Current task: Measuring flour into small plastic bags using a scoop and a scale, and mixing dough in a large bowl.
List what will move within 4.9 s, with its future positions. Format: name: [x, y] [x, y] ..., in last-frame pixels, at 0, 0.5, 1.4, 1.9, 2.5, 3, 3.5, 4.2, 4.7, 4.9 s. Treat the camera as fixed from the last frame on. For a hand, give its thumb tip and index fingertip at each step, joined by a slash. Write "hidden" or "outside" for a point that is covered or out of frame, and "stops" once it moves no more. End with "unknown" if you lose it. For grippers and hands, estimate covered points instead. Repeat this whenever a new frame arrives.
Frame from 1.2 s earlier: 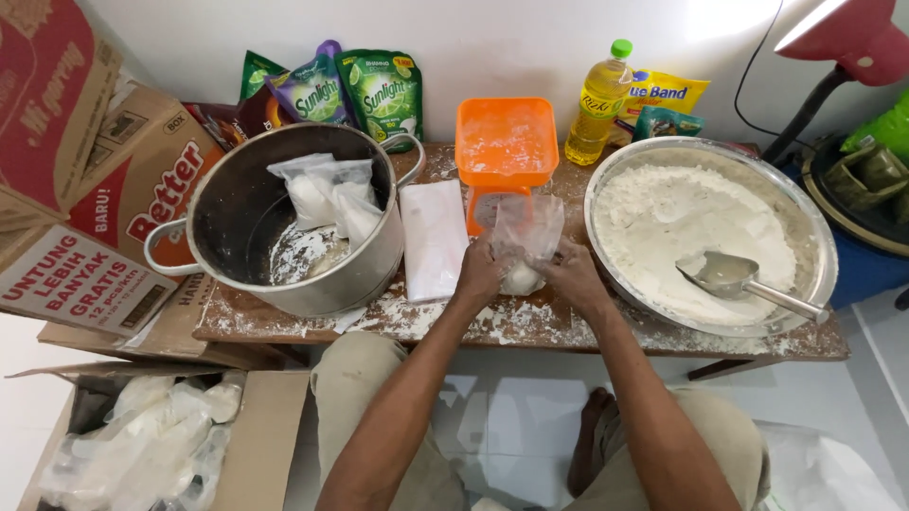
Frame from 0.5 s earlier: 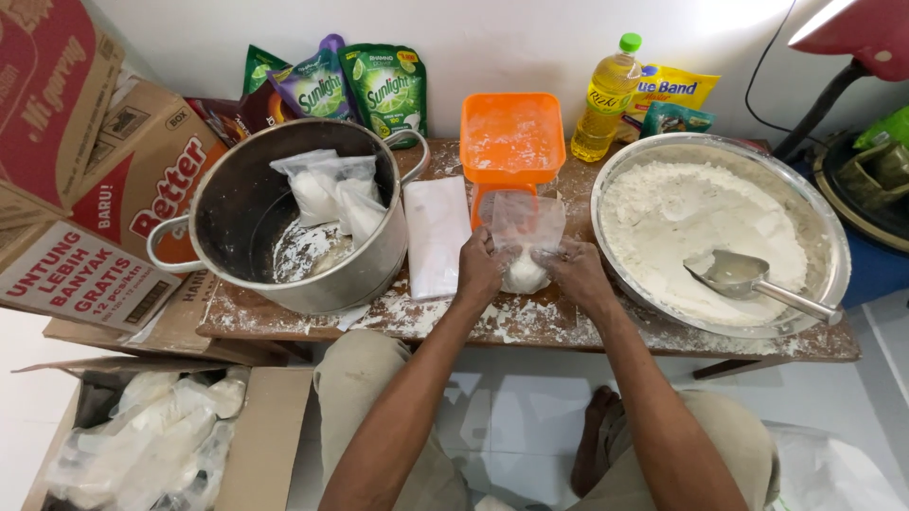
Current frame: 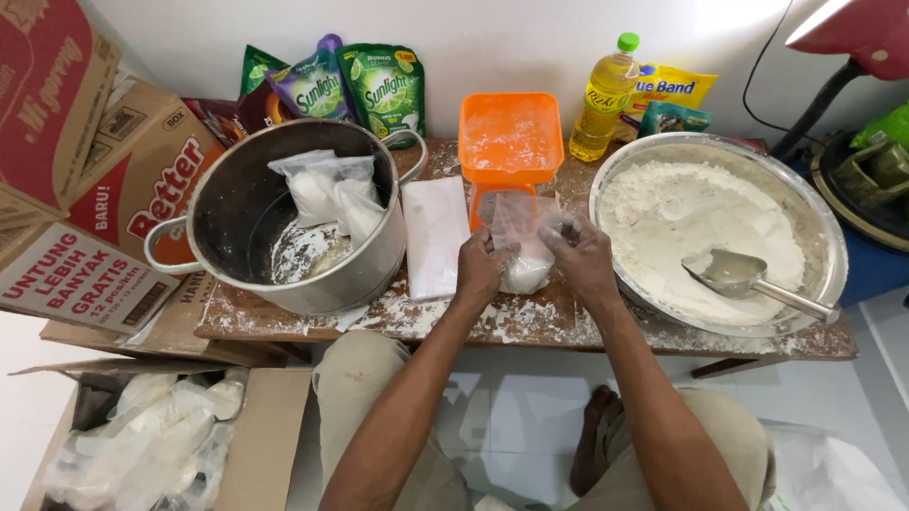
left hand: [520, 242]/[507, 230] [511, 211]/[502, 193] [507, 229]/[504, 213] [514, 227]/[508, 224] [503, 226]/[518, 226] [512, 236]/[523, 215] [512, 231]/[517, 233] [499, 236]/[514, 225] [519, 242]/[512, 229] [517, 237]/[510, 238]
right hand: [540, 231]/[549, 229] [548, 220]/[548, 225] [556, 233]/[558, 218] [556, 226]/[561, 225] [561, 228]/[564, 221] [561, 242]/[554, 224] [559, 238]/[554, 234] [551, 238]/[549, 232] [561, 246]/[559, 239] [560, 242]/[557, 235]

